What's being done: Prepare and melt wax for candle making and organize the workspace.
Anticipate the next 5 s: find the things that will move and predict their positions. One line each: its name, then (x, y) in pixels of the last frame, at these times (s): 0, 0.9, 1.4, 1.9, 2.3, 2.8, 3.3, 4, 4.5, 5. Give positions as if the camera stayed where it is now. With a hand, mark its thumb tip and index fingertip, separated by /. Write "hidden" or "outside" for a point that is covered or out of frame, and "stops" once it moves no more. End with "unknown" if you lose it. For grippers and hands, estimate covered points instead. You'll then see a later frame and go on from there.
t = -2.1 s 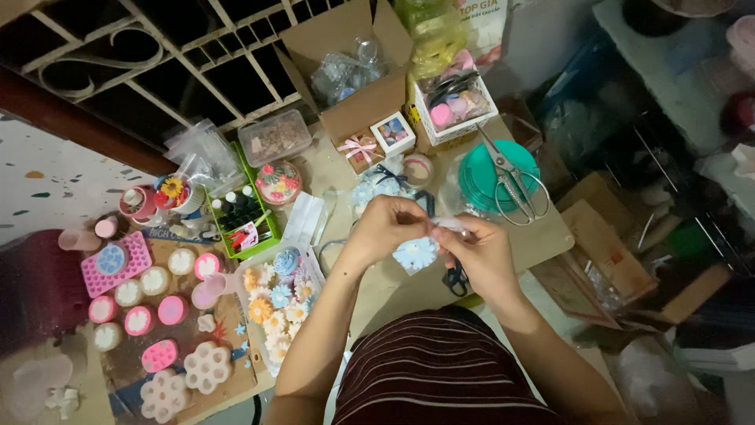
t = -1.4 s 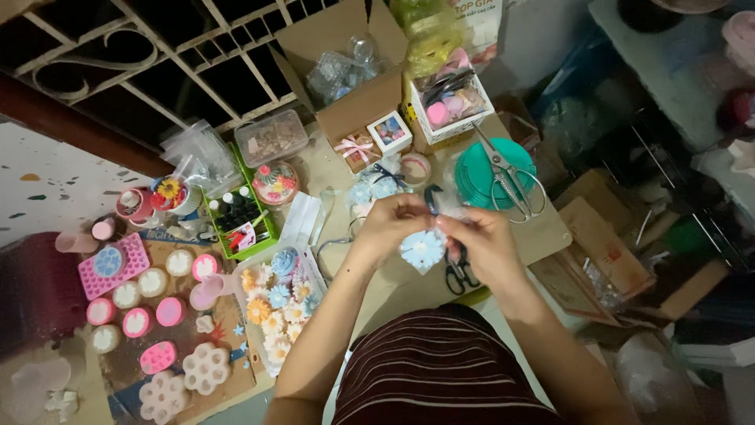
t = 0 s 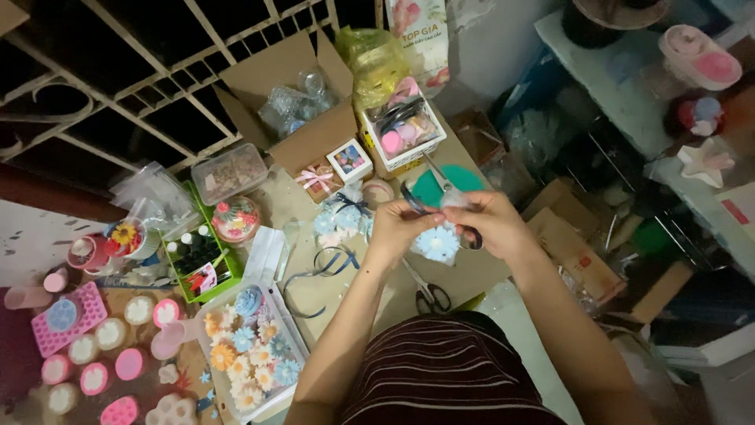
blue flower candle in clear bag: (438, 240) (448, 213) (450, 202) (445, 201) (448, 204) (454, 206) (455, 212) (454, 199) (450, 201) (449, 203)
navy ribbon: (425, 207) (459, 192) (448, 200) (434, 187) (439, 197) (438, 181) (399, 181) (449, 193) (449, 201) (456, 195)
left hand: (439, 217)/(437, 212) (443, 192)/(437, 196) (444, 183)/(432, 188) (442, 188)/(439, 189) (447, 186)/(437, 188) (457, 188)/(445, 189) (444, 185)/(443, 189) (453, 176)/(450, 177) (442, 198)/(444, 189) (436, 197)/(439, 189)
right hand: (450, 214)/(445, 211) (497, 200)/(500, 191) (439, 265)/(434, 250) (446, 187)/(454, 180) (463, 183)/(463, 181) (413, 175)/(417, 166) (412, 191)/(413, 182) (454, 212)/(451, 203) (466, 196)/(465, 198) (461, 203)/(466, 200)

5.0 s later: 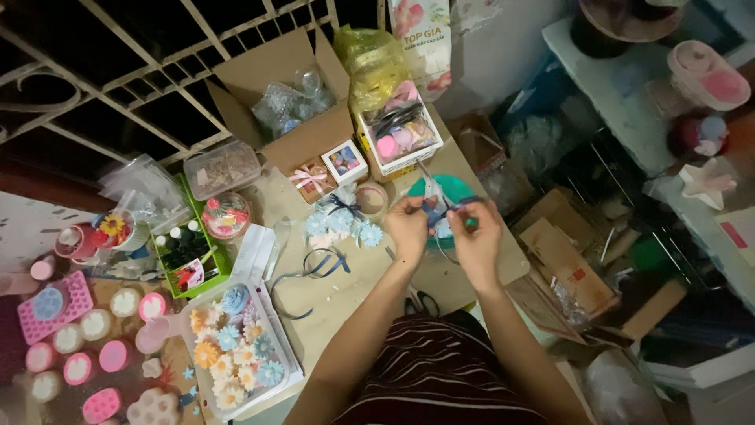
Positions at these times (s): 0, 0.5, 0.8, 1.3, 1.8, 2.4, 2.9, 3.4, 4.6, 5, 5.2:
left hand: (424, 207)/(427, 200) (430, 210)/(426, 192) (433, 211)/(422, 196) (421, 212)/(419, 208) (437, 206)/(425, 195) (427, 193)/(429, 207) (429, 198)/(430, 213) (429, 196)/(433, 198) (396, 177)/(395, 167) (425, 187)/(425, 183) (429, 186)/(429, 183)
right hand: (448, 216)/(453, 214) (461, 190)/(464, 192) (465, 188)/(467, 191) (469, 189)/(469, 190) (463, 194)/(467, 196) (476, 196)/(475, 201) (484, 198)/(485, 203) (439, 213)/(438, 208) (436, 207)/(435, 203) (439, 202)/(440, 198) (439, 202)/(440, 198)

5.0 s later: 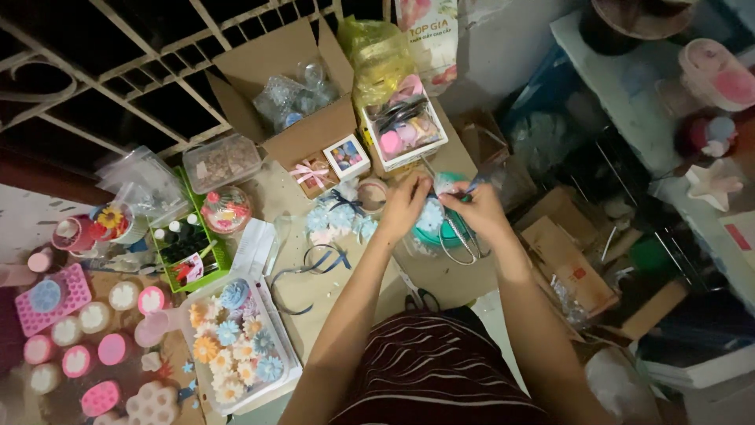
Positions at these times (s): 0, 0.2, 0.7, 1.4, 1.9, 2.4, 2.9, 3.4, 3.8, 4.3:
navy ribbon: (446, 195) (443, 195) (437, 198) (440, 194) (433, 200) (439, 203) stops
left hand: (428, 185)/(429, 181) (433, 183)/(432, 181) (426, 184)/(423, 190) (435, 197)/(435, 197) (431, 193)/(431, 194) (433, 197)/(431, 197) (420, 187)/(425, 196) (412, 209)/(412, 206) (425, 203)/(420, 208) (428, 204)/(432, 200)
right hand: (442, 200)/(443, 196) (442, 199)/(443, 196) (448, 192)/(449, 192) (453, 184)/(452, 193) (437, 215)/(440, 206) (443, 210)/(444, 202) stops

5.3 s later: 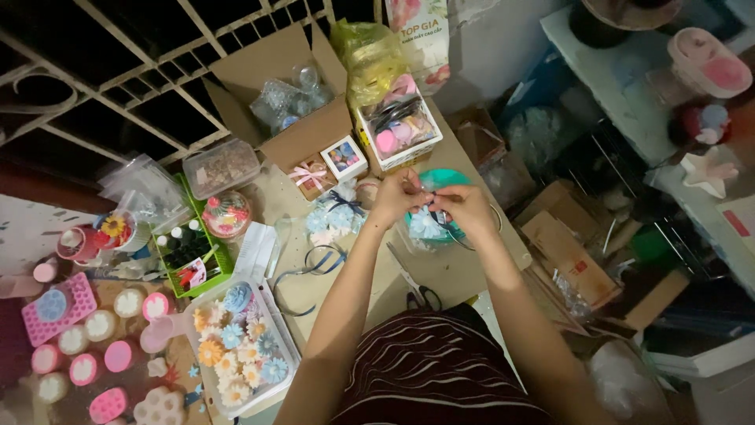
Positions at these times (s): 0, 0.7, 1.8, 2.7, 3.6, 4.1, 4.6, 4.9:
blue flower candle in clear bag: (423, 222) (423, 220) (425, 218) (424, 217) (429, 215) (411, 229) (323, 229) (266, 227)
navy ribbon: (433, 204) (430, 201) (429, 197) (428, 195) (430, 198) (412, 216) (337, 217) (283, 217)
left hand: (430, 195)/(416, 189) (421, 196)/(419, 186) (415, 196)/(406, 185) (428, 198)/(409, 175) (417, 192)/(414, 200) (400, 213)/(398, 219) (246, 336)/(254, 335) (263, 313)/(263, 309)
right hand: (437, 198)/(435, 194) (431, 204)/(433, 197) (448, 202)/(448, 200) (441, 205)/(439, 210) (443, 199)/(441, 200) (430, 209)/(431, 210) (346, 208)/(349, 209) (299, 207)/(300, 208)

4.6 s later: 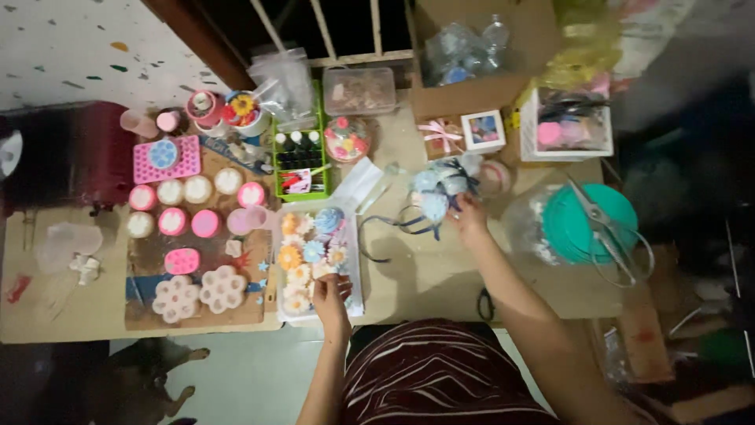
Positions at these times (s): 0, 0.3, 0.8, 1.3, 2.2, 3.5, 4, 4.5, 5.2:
blue flower candle in clear bag: (434, 205) (377, 178) (351, 172) stops
navy ribbon: (452, 199) (395, 175) (362, 166) stops
bagged flower candle with navy bow: (454, 179) (454, 179) (454, 175) (448, 161) (384, 194) hidden hidden hidden hidden
left hand: (328, 274)/(334, 276) (349, 260)/(350, 256) (336, 270)/(338, 265) (277, 283)/(281, 281) (270, 413)/(269, 412) (38, 254)/(50, 254) (58, 196)/(72, 202) (28, 201)/(42, 198) (18, 234)/(23, 231)
right hand: (458, 192)/(459, 194) (411, 171)/(411, 172) (434, 182)/(466, 185) (431, 168)/(474, 167) (393, 211)/(392, 196) (222, 273)/(228, 270) (232, 287)/(243, 284) (220, 278)/(229, 273) (190, 307)/(196, 278)

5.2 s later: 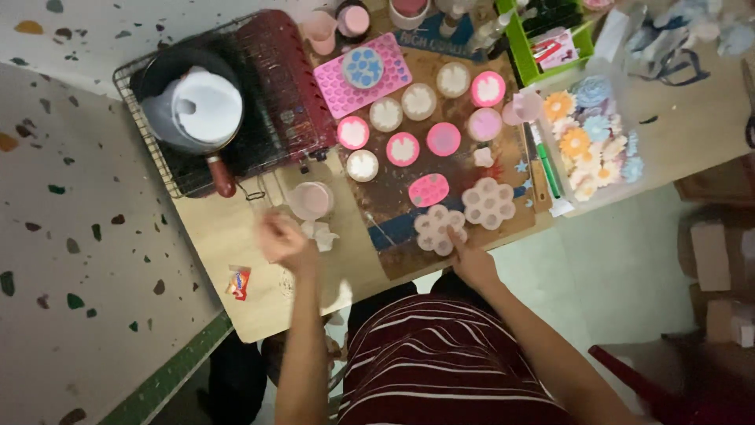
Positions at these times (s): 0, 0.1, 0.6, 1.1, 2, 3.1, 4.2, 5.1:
left hand: (278, 215)/(275, 210) (359, 223)/(358, 223) (468, 254)/(454, 224) (534, 187)/(533, 194) (613, 148)/(607, 149) outside outside outside
right hand: (456, 256)/(450, 224) (461, 248)/(469, 216) (488, 246)/(495, 218) (729, 212)/(726, 208) outside outside outside outside

